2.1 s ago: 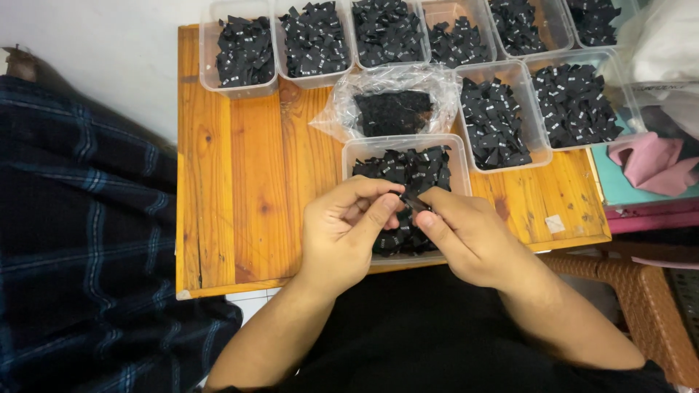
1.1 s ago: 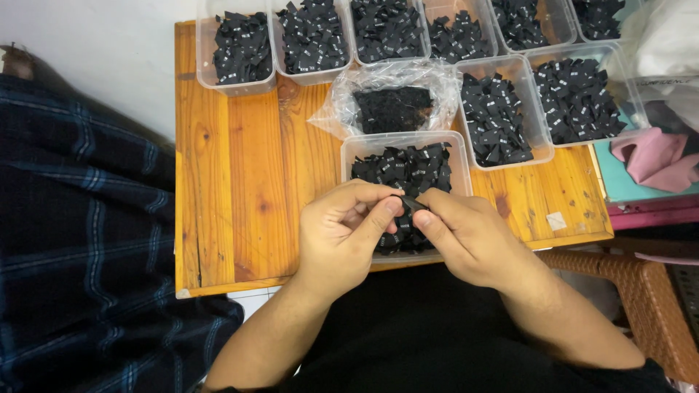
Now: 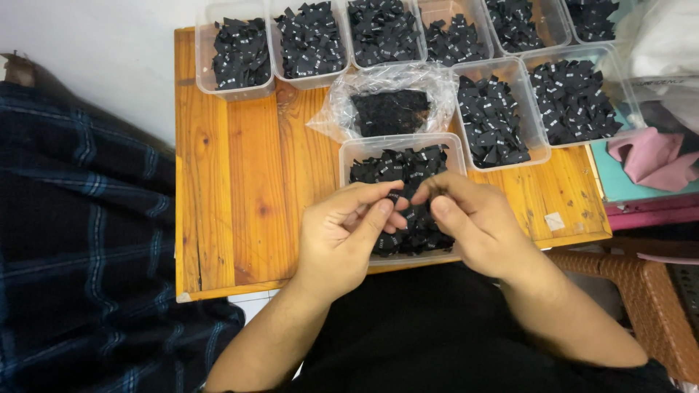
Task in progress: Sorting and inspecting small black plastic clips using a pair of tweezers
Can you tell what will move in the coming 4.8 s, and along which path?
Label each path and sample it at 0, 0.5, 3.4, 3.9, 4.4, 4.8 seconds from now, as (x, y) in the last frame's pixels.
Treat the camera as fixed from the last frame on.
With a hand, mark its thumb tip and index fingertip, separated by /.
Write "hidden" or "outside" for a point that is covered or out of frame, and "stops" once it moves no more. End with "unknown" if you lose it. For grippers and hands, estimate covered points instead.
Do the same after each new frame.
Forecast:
pink-handled thread snips: (436, 195) (455, 186) (406, 155) (453, 147) (479, 161) (455, 183)
small black label tag: (393, 198) (408, 194) hidden hidden hidden hidden
left hand: (389, 202)/(400, 186) (398, 209)/(405, 180) (336, 32)/(332, 48) unknown
right hand: (437, 199)/(417, 204) (420, 194)/(417, 189) (403, 163)/(400, 156) (421, 155)/(415, 144) (433, 173)/(433, 158) (418, 193)/(419, 183)

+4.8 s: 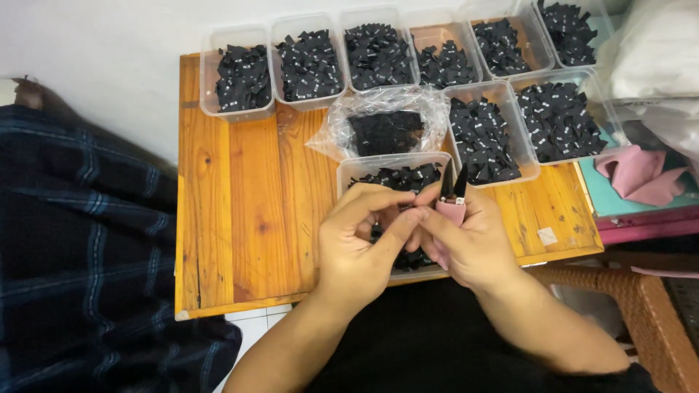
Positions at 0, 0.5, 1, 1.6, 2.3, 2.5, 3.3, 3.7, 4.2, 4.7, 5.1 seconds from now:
pink-handled thread snips: (451, 201) (463, 216) (455, 231) (455, 227) (454, 225) (455, 223) (452, 223) (454, 224) (454, 220) (428, 236) (427, 237)
small black label tag: (416, 206) (412, 221) (409, 242) (413, 241) (409, 237) (410, 237) (408, 235) (407, 235) (397, 230) (381, 224) (384, 226)
left hand: (414, 209)/(410, 193) (408, 227)/(402, 214) (414, 249)/(402, 244) (408, 242)/(412, 241) (406, 241)/(407, 236) (404, 238)/(405, 238) (402, 237)/(402, 237) (401, 237)/(401, 235) (392, 235)/(396, 227) (374, 228)/(381, 219) (379, 230)/(384, 222)
right hand: (416, 211)/(417, 201) (424, 219)/(422, 205) (413, 242)/(413, 238) (417, 242)/(413, 231) (414, 238)/(414, 229) (417, 236)/(415, 227) (415, 233)/(412, 224) (414, 233)/(414, 228) (433, 228)/(412, 220) (417, 243)/(413, 212) (412, 240)/(410, 224)

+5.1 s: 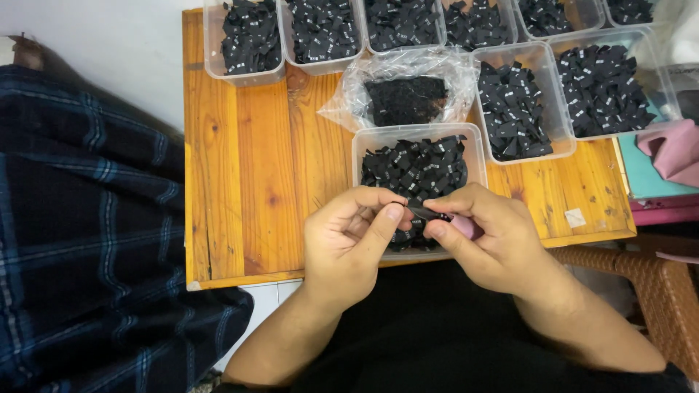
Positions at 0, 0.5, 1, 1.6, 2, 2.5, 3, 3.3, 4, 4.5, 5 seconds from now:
pink-handled thread snips: (448, 218) (448, 219) (446, 217) (443, 209) (467, 190) (463, 199) (472, 65) (450, 13) (407, 166) (403, 170) (408, 163)
small black label tag: (402, 205) (404, 206) (404, 205) (403, 197) (402, 193) (419, 203) hidden hidden hidden hidden hidden
left hand: (396, 209)/(402, 201) (399, 210)/(404, 202) (399, 210)/(404, 202) (395, 201)/(400, 191) (400, 205)/(408, 178) (413, 213)/(402, 164) (354, 144)/(354, 131) (332, 137)/(328, 123) (339, 139)/(336, 130) (346, 145)/(343, 134) (360, 157)/(360, 146)
right hand: (432, 221)/(430, 204) (432, 222)/(432, 204) (431, 218)/(430, 203) (428, 209)/(424, 196) (444, 193)/(434, 167) (429, 202)/(428, 187) (446, 71)/(451, 72) (435, 22)/(440, 16) (416, 175)/(399, 157) (412, 173)/(399, 164) (394, 176)/(390, 163)

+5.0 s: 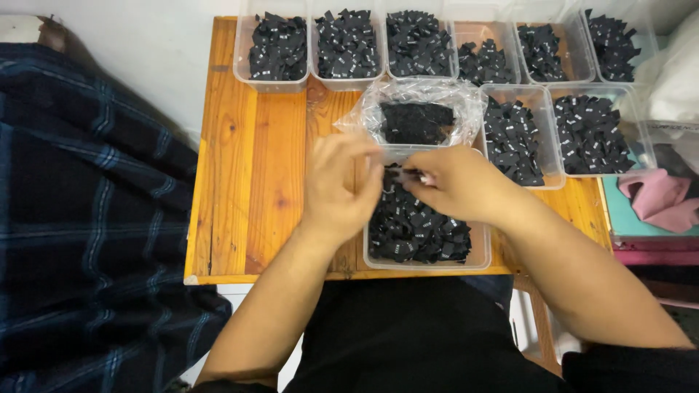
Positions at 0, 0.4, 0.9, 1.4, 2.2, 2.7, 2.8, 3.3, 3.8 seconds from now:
pink-handled thread snips: (418, 177) (467, 180) (483, 164) (478, 172) (465, 181) (439, 183) stops
small black label tag: hidden (423, 188) (433, 164) (435, 168) (421, 172) stops
left hand: (380, 164)/(383, 153) (418, 191)/(419, 183) (420, 165)/(426, 154) (431, 174)/(432, 160) (419, 173)/(421, 168) (417, 173)/(422, 171) stops
right hand: (404, 187)/(400, 176) (430, 190)/(429, 180) (447, 168)/(447, 158) (439, 174)/(442, 165) (480, 172)/(439, 174) (446, 185)/(429, 192) stops

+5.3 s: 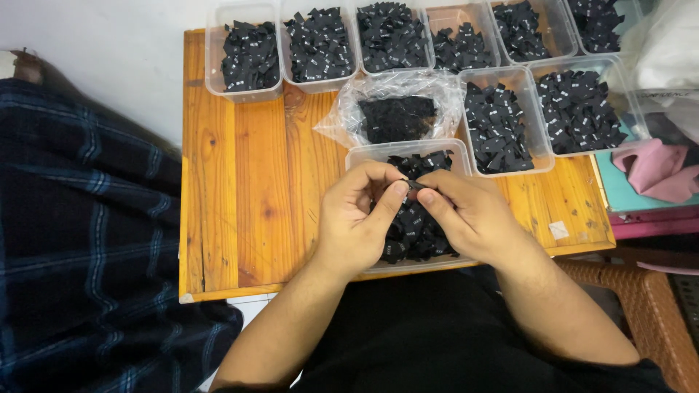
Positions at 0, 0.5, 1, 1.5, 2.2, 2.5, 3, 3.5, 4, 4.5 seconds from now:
pink-handled thread snips: (418, 187) (422, 188) (420, 189) (420, 188) (420, 189) (427, 185) (428, 184) (452, 191) (454, 190) (450, 195)
small black label tag: (403, 181) (406, 183) (406, 184) (408, 184) (408, 184) (409, 186) (410, 187) (421, 191) (418, 186) (414, 190)
left hand: (401, 181)/(403, 179) (406, 183)/(406, 183) (408, 186)/(406, 186) (407, 186)/(407, 185) (407, 185)/(407, 187) (406, 185)/(407, 186) (409, 188)/(410, 188) (420, 195)/(425, 192) (413, 193)/(421, 172) (411, 194)/(416, 172)
right hand: (424, 186)/(412, 193) (423, 191)/(413, 189) (422, 192)/(412, 193) (422, 191)/(412, 193) (421, 189)/(412, 195) (430, 184)/(417, 190) (430, 183)/(416, 189) (424, 192)/(426, 189) stops

